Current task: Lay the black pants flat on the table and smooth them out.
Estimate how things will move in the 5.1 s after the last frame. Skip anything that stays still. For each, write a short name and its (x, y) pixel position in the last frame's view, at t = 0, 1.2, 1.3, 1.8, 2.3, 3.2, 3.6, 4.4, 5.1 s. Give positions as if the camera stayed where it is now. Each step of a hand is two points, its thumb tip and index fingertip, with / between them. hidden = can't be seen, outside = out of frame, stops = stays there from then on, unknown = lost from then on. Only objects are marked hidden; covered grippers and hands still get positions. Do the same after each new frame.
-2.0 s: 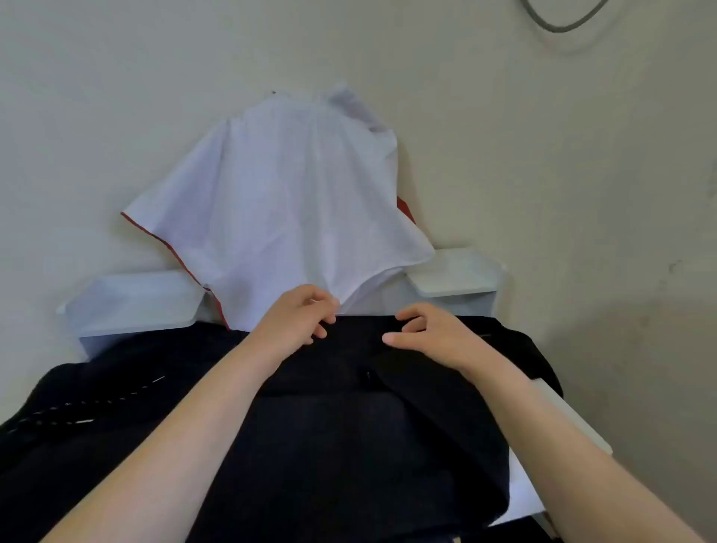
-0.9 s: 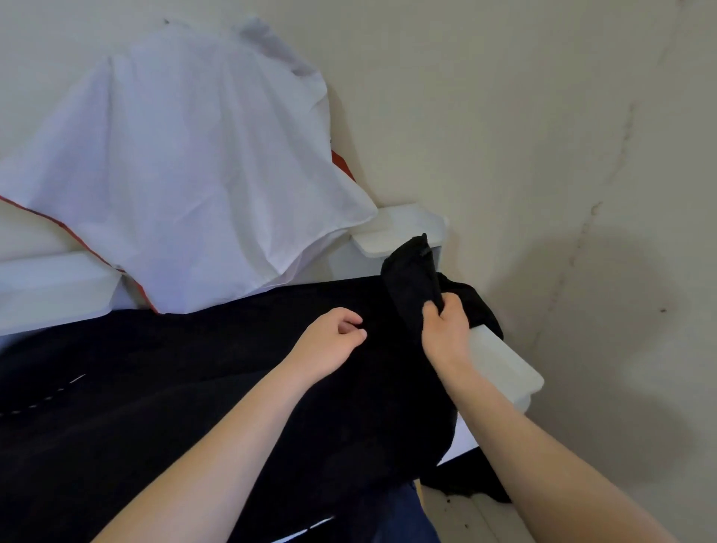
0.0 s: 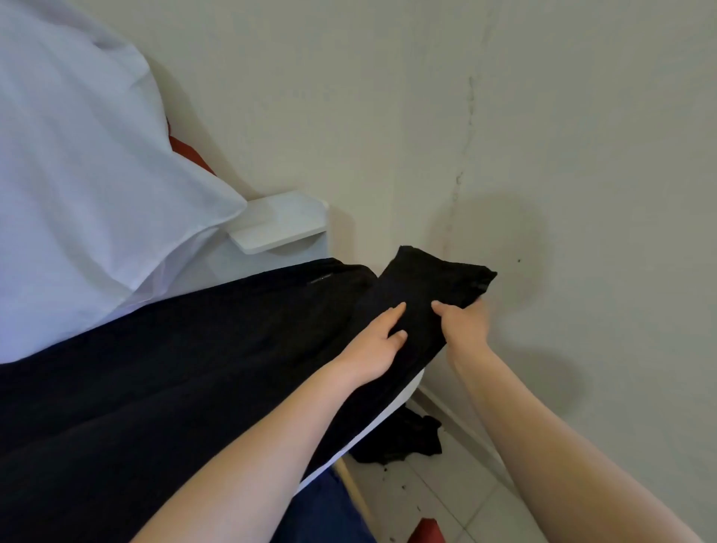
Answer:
black pants: (168, 403) (150, 410) (149, 407) (134, 370) (141, 361) (123, 365) (122, 362) (127, 375) (137, 379)
left hand: (406, 329)/(403, 299) (319, 310)/(322, 295) (314, 305)/(316, 291) (283, 282)/(284, 268) (283, 280)/(294, 279) (259, 256)/(282, 240) (269, 262)/(278, 236) (310, 292)/(298, 274) (302, 304)/(293, 283)
right hand: (435, 302)/(450, 285) (356, 298)/(354, 287) (353, 292)/(354, 282) (336, 262)/(335, 259) (337, 267)/(337, 262) (356, 228)/(361, 223) (359, 210)/(365, 215) (351, 233)/(369, 231) (340, 288)/(338, 276)

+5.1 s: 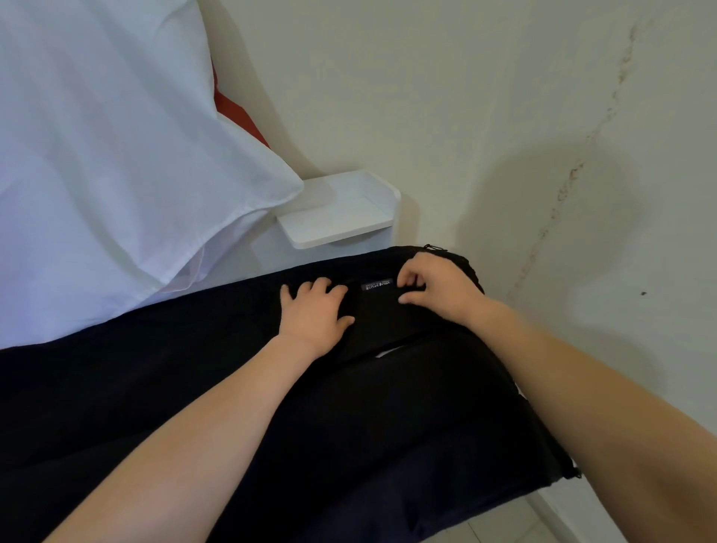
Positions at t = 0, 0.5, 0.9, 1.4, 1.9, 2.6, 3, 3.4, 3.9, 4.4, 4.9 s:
black pants: (157, 397) (146, 410) (143, 410) (147, 410) (150, 396) (154, 404) (151, 415) (126, 440) (103, 462) (116, 462) (122, 418)
left hand: (353, 315)/(344, 285) (361, 352)/(359, 337) (333, 352)/(358, 316) (354, 325)/(346, 328) (357, 330)/(331, 293) (404, 349)/(394, 340) (383, 353)/(370, 305) (318, 312)/(307, 283) (303, 320)/(303, 319) (334, 416)/(317, 351) (308, 346)/(294, 308)
right hand: (401, 301)/(401, 288) (389, 346)/(382, 329) (425, 323)/(407, 302) (420, 301)/(406, 293) (351, 310)/(357, 283) (408, 269)/(401, 261) (418, 244)/(424, 249) (434, 268)/(440, 266) (406, 413)/(416, 321) (393, 392)/(411, 307) (366, 335)/(386, 273)

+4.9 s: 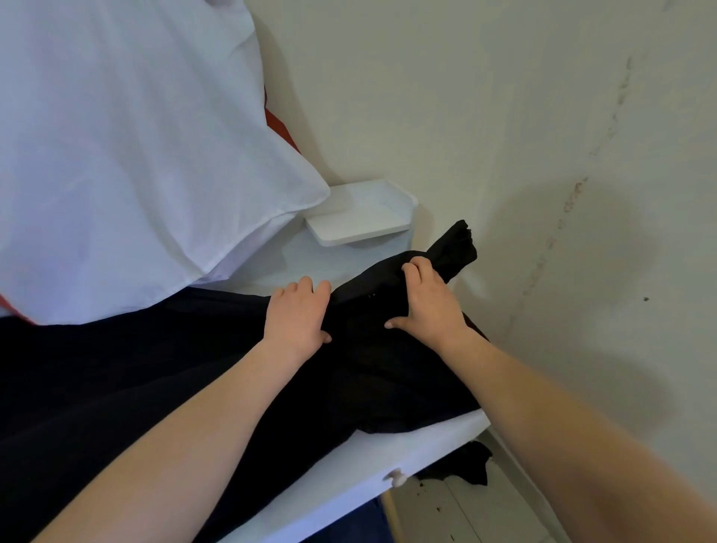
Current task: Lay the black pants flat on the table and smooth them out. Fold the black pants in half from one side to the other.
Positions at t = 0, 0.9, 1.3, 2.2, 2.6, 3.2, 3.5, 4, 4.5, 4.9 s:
black pants: (168, 386) (147, 411) (147, 440) (157, 425) (159, 431) (161, 435) (151, 438) (112, 468) (175, 459) (175, 450)
left hand: (330, 335)/(320, 298) (315, 328)/(334, 322) (341, 371)/(352, 365) (341, 378)/(343, 362) (350, 400)/(353, 388) (336, 407)/(359, 377) (355, 423)/(356, 406) (242, 361)/(246, 345) (138, 390)/(136, 395) (161, 416)/(158, 387)
right hand: (384, 327)/(404, 271) (460, 302)/(454, 293) (464, 333)/(465, 325) (426, 356)/(441, 331) (462, 376)/(447, 361) (508, 359)/(473, 334) (501, 368)/(471, 356) (281, 326)/(268, 314) (142, 346)/(166, 325) (130, 362)/(127, 369)

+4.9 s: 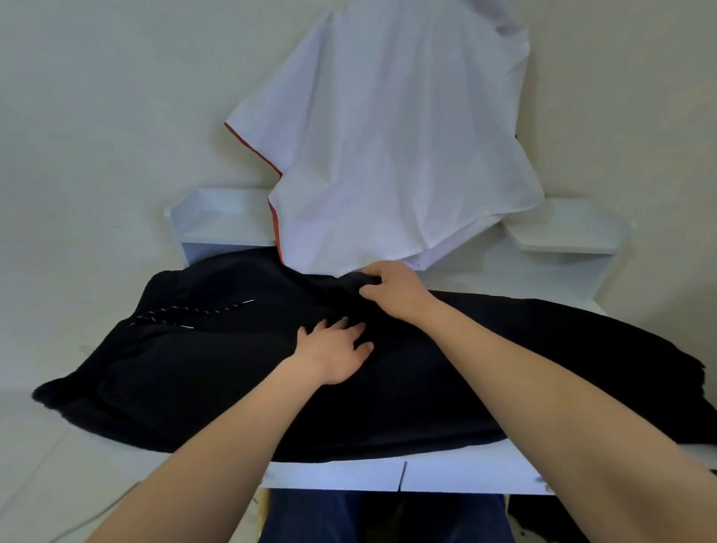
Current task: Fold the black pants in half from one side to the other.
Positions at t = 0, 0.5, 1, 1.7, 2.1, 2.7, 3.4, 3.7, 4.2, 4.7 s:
black pants: (375, 369) (374, 371) (373, 374) (370, 372) (356, 370) (362, 364) (364, 356) (367, 360) (348, 360) (343, 363)
left hand: (370, 341)/(363, 321) (367, 331)/(355, 315) (280, 310)/(286, 314) (232, 300)/(233, 291) (194, 288)/(223, 277) (152, 280)/(177, 266) (124, 325)/(114, 330) (114, 336)/(113, 328) (104, 371)/(110, 376) (90, 365)/(106, 362)
right hand: (369, 293)/(364, 297) (388, 337)/(375, 338) (318, 264)/(308, 261) (265, 287)/(264, 282) (250, 310)/(213, 316) (229, 319)/(176, 304) (210, 380)/(154, 368) (173, 397)/(159, 370) (122, 367)/(122, 343) (119, 379)/(104, 350)

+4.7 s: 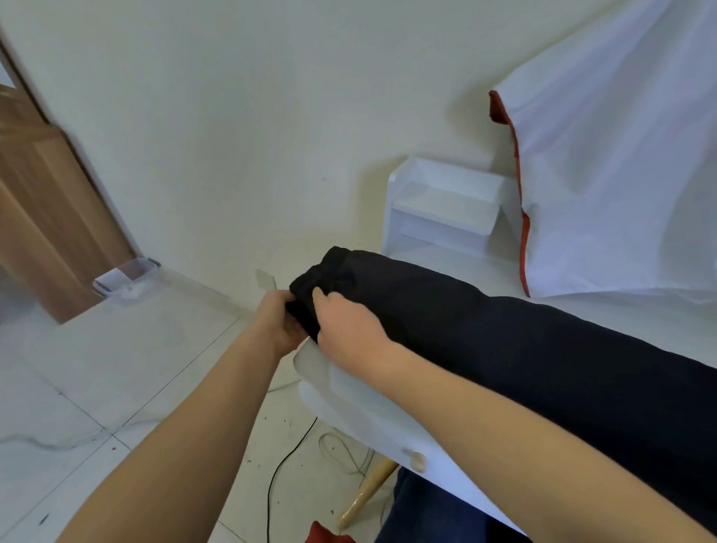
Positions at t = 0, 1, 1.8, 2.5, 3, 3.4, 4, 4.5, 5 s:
black pants: (549, 392) (565, 415) (581, 411) (580, 407) (591, 415) (594, 422) (587, 412) (581, 414) (578, 408)
left hand: (302, 298)/(313, 301) (348, 241)/(332, 262) (333, 235)/(319, 252) (477, 282)/(471, 274) (511, 321)/(528, 287) (503, 328)/(522, 330) (543, 288)/(531, 278) (490, 292)/(488, 283) (467, 310)/(445, 263)
right hand: (328, 321)/(319, 291) (480, 270)/(502, 299) (505, 282)/(528, 305) (573, 303)/(589, 326) (569, 347)/(570, 326) (551, 355)/(566, 338) (571, 297)/(581, 297) (580, 268)/(586, 268) (535, 270)/(538, 283)

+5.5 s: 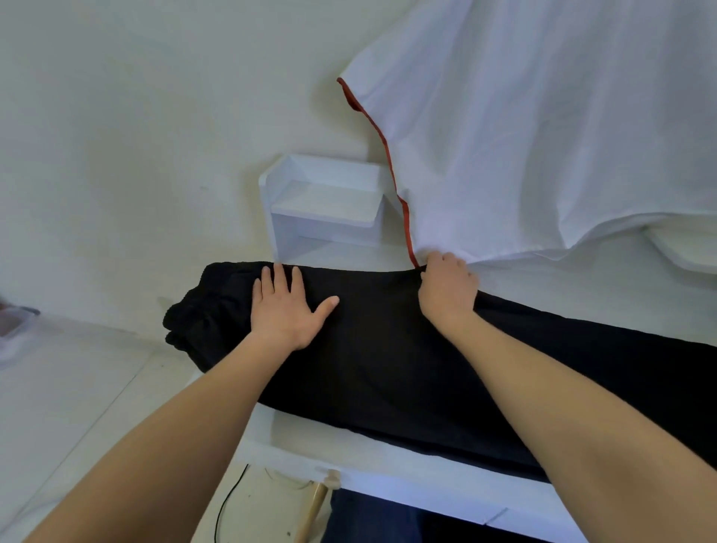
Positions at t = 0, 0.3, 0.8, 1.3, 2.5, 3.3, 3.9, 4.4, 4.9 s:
black pants: (470, 378) (476, 372) (474, 382) (468, 377) (468, 377) (463, 372) (449, 364) (450, 362) (417, 359)
left hand: (332, 294)/(292, 264) (333, 307)/(314, 273) (328, 310)/(304, 276) (402, 343)/(389, 300) (455, 366)/(438, 324) (549, 356)/(550, 330) (554, 346)/(535, 310) (593, 378)/(579, 337) (538, 370)/(530, 330)
right hand: (428, 273)/(435, 265) (335, 307)/(352, 279) (441, 283)/(451, 278) (425, 274)/(438, 274) (479, 373)/(496, 333) (556, 346)/(548, 315) (648, 355)/(683, 331) (603, 368)/(616, 337) (550, 361)/(565, 330)

